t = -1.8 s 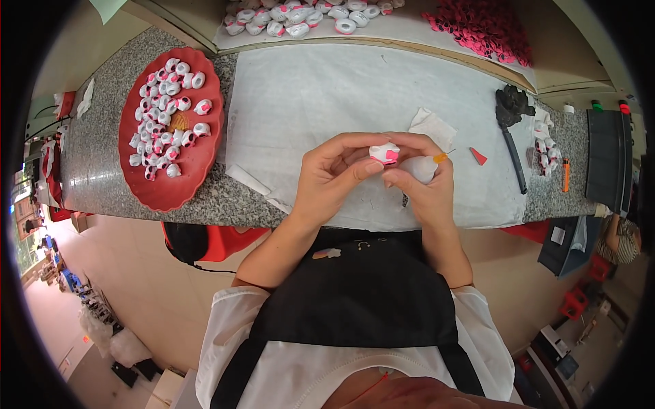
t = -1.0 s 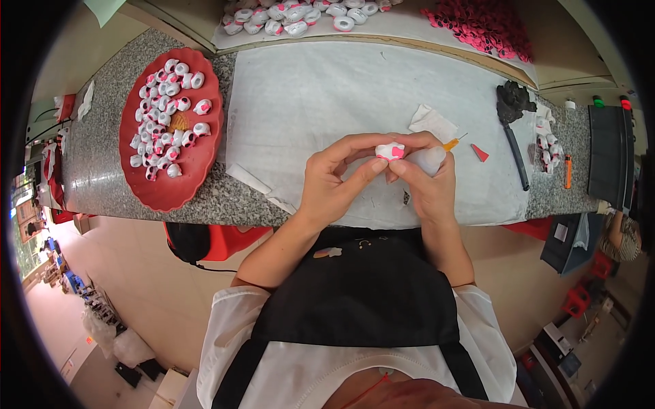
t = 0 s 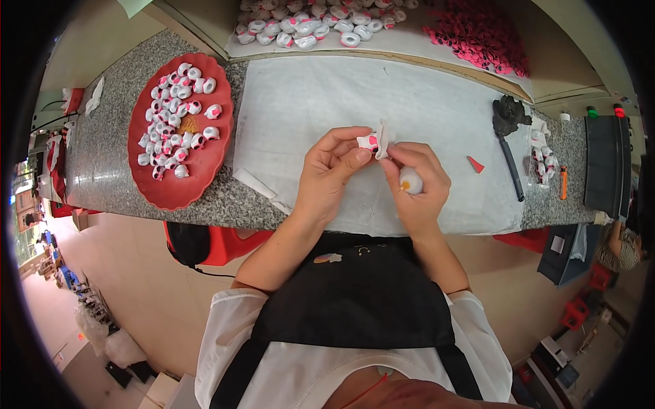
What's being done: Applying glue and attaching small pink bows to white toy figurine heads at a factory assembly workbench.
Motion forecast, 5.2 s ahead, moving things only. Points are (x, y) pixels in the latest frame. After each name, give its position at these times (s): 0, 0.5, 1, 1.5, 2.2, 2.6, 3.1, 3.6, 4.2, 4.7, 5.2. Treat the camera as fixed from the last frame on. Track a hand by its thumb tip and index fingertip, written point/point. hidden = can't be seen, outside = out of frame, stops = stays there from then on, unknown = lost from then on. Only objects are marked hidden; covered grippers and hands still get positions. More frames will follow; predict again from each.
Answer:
glue bottle with orange nozzle: (410, 181) (473, 164) (426, 168) (455, 150) (414, 175) (475, 163) (481, 164) (476, 164) (459, 195) (444, 202) (449, 206)
folded white tissue: (383, 140) (445, 143) (454, 135) (445, 129) (383, 155) (450, 141) (452, 136) stops
white toy cat head: (367, 142) (378, 150) (385, 157) (374, 152) (365, 152) (223, 128) (191, 126) stops
white toy cat head: hidden hidden hidden hidden hidden hidden hidden (393, 76) (376, 147) (381, 151) (383, 155)
left hand: (367, 151)/(370, 131) (376, 157)/(379, 137) (382, 167)/(386, 145) (378, 165)/(381, 140) (372, 162)/(374, 141) (236, 136)/(225, 121) (409, 16)/outside (401, 82)/(411, 71) (378, 163)/(374, 129) (383, 169)/(379, 134) unknown
right hand: (389, 160)/(395, 151) (456, 155)/(463, 142) (391, 167)/(393, 148) (452, 148)/(453, 139) (392, 168)/(392, 162) (463, 157)/(468, 148) (469, 166)/(487, 153) (470, 172)/(475, 152) (443, 207)/(479, 185) (416, 218)/(464, 194) (420, 216)/(468, 198)

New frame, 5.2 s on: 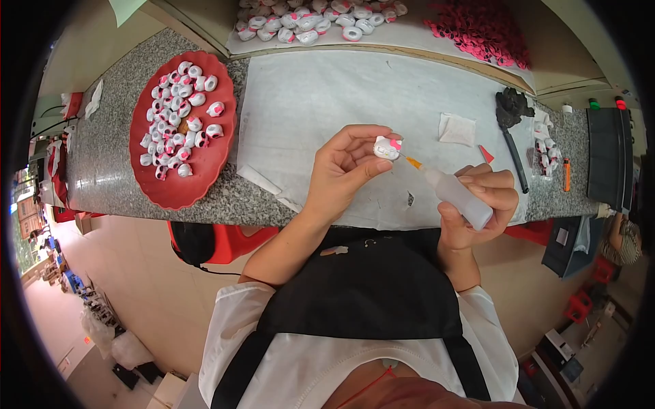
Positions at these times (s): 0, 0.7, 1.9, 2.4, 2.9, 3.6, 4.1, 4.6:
glue bottle with orange nozzle: (457, 197) (453, 199) (453, 24) (486, 60) (459, 148) (439, 158) (437, 167) (441, 165)
white toy cat head: (390, 147) (391, 152) (373, 136) (374, 137) (379, 137) (390, 148) (401, 166) (403, 159)
tiny pink toy sunglasses: hidden hidden (435, 33) (446, 55) (411, 141) (399, 156) hidden hidden
right hand: (429, 208)/(475, 190) (422, 208)/(469, 191) (443, 30)/(449, 18) (460, 57)/(458, 58) (424, 145)/(427, 143) (402, 157)/(410, 149) (400, 178)/(406, 152) (406, 171)/(405, 146)

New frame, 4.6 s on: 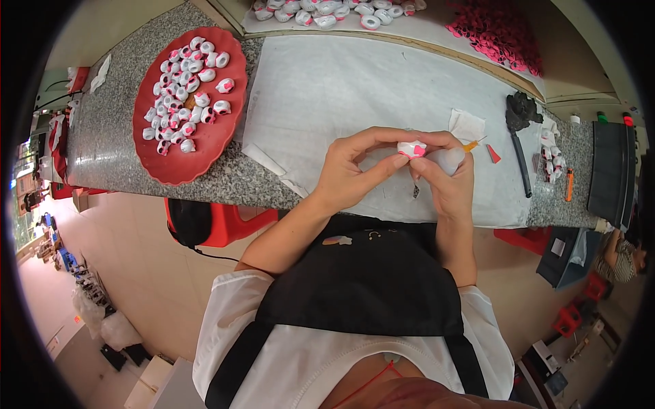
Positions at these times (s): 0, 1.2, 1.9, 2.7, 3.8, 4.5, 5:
glue bottle with orange nozzle: (449, 158) (455, 162) (464, 139) (475, 130) (460, 182) stops
white toy cat head: (411, 149) (416, 150) (196, 113) stops
white toy cat head: hidden hidden hidden (386, 69) (392, 123) (396, 127) (397, 130)
left hand: (402, 161)/(410, 138) (410, 165)/(418, 145) (418, 10)/outside (398, 54)/(404, 49) (390, 139)/(388, 106) (393, 141)/(390, 109) (397, 147)/(397, 115)
right hand: (414, 161)/(415, 136) (417, 158)/(422, 139) (454, 151)/(460, 130) (471, 142)/(482, 108) (427, 196)/(481, 175) (431, 196)/(484, 178) (423, 194)/(478, 176)

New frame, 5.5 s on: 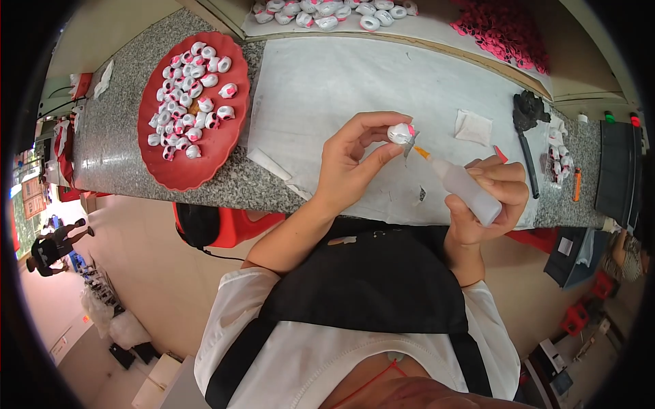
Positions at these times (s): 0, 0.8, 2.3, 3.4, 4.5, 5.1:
glue bottle with orange nozzle: (467, 190) (467, 25) (450, 147) (446, 156) (452, 155) (466, 152)
folded white tissue: (473, 127) (473, 127) (473, 127) (473, 127) (473, 127) (423, 125)
white toy cat head: (401, 133) (385, 120) (403, 139) (410, 147) (415, 155) (394, 124)
tiny pink toy sunglasses: hidden hidden (406, 147) (408, 155) hidden (397, 133)
left hand: (399, 149)/(399, 118) (384, 137)/(377, 106) (401, 154)/(402, 126) (401, 159)/(412, 139) (404, 166)/(411, 143) (384, 135)/(389, 111)
right hand: (434, 198)/(482, 182) (456, 29)/(471, 25) (417, 150)/(426, 137) (410, 160)/(414, 138) (420, 167)/(418, 140) (437, 135)/(441, 128)

